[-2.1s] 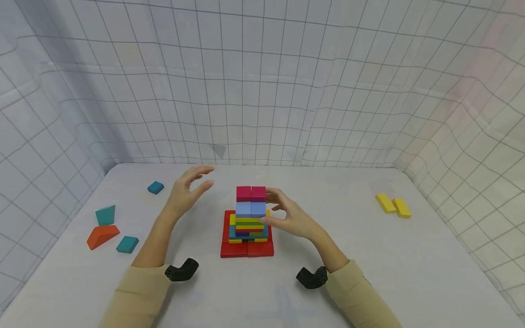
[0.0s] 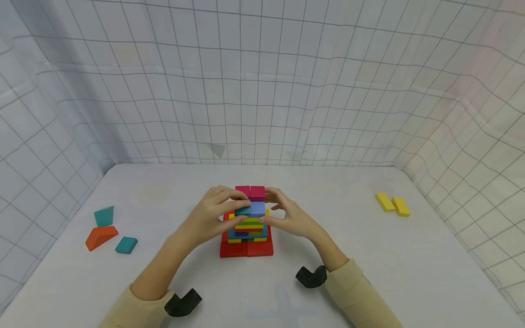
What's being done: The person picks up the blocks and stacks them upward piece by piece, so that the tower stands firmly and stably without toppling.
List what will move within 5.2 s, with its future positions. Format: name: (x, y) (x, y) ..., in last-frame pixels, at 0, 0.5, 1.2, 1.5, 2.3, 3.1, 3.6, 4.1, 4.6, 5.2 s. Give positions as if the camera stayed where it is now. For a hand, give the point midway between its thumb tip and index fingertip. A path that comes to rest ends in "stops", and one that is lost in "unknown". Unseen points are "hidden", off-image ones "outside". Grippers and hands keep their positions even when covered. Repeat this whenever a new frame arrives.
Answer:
teal square block: (126, 245) (126, 245) (126, 245) (126, 245) (127, 245) (141, 243) (148, 239) (214, 202) (259, 201) (258, 205)
left hand: (239, 213) (240, 210) (238, 203) (226, 201) (130, 245) (140, 243) (145, 238) (208, 206) (252, 205) (251, 209)

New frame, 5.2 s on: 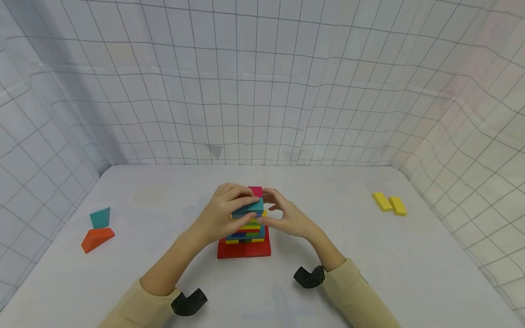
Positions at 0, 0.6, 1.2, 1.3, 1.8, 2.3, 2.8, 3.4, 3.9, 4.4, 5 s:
yellow rectangular block: (382, 201) (382, 201) (382, 201) (382, 201) (382, 201) (381, 201) (358, 190) (264, 184) (246, 188) stops
left hand: (248, 210) (233, 200) stops
right hand: (251, 205) (252, 199) (268, 187) (286, 182) (364, 195) (376, 205) (352, 193) (265, 187) (246, 189) (267, 180) (380, 194)

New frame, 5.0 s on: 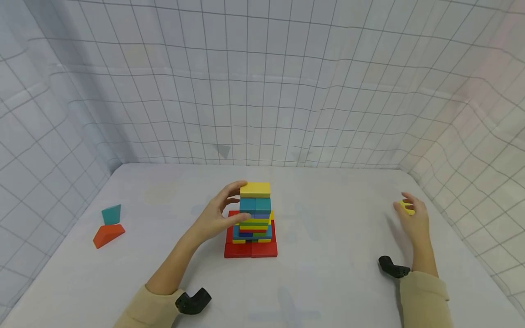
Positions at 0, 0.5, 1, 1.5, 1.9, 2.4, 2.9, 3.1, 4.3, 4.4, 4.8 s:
yellow rectangular block: (407, 210) (407, 210) (404, 210) (354, 186) (286, 197) (258, 201) stops
right hand: (389, 197) (400, 213) (397, 213) (351, 190) (286, 200) (259, 206) (256, 201) (257, 197) (256, 196) unknown

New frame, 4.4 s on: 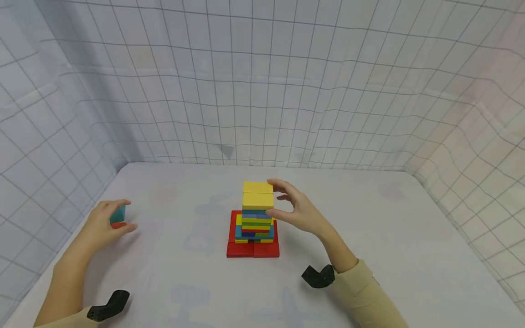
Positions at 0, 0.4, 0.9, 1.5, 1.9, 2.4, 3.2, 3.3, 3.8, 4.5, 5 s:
orange triangular block: (114, 233) (116, 230) (174, 193) (258, 184) stops
teal triangular block: (118, 214) (118, 214) (118, 214) (118, 214) (118, 214) (118, 214) (116, 214) (116, 214) (120, 215) (184, 188) (249, 196)
left hand: (127, 214) (116, 230) (169, 196) (255, 188) (258, 189) (211, 176) (116, 211) (115, 211) (117, 210) (173, 191) (239, 202)

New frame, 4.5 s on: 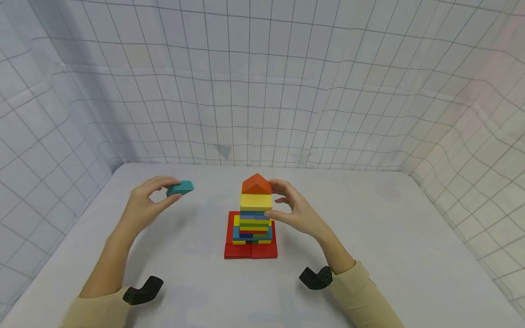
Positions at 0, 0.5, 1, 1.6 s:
teal triangular block: (180, 189) (246, 197) (255, 199) hidden
left hand: (170, 192) (236, 203) (248, 204) unknown

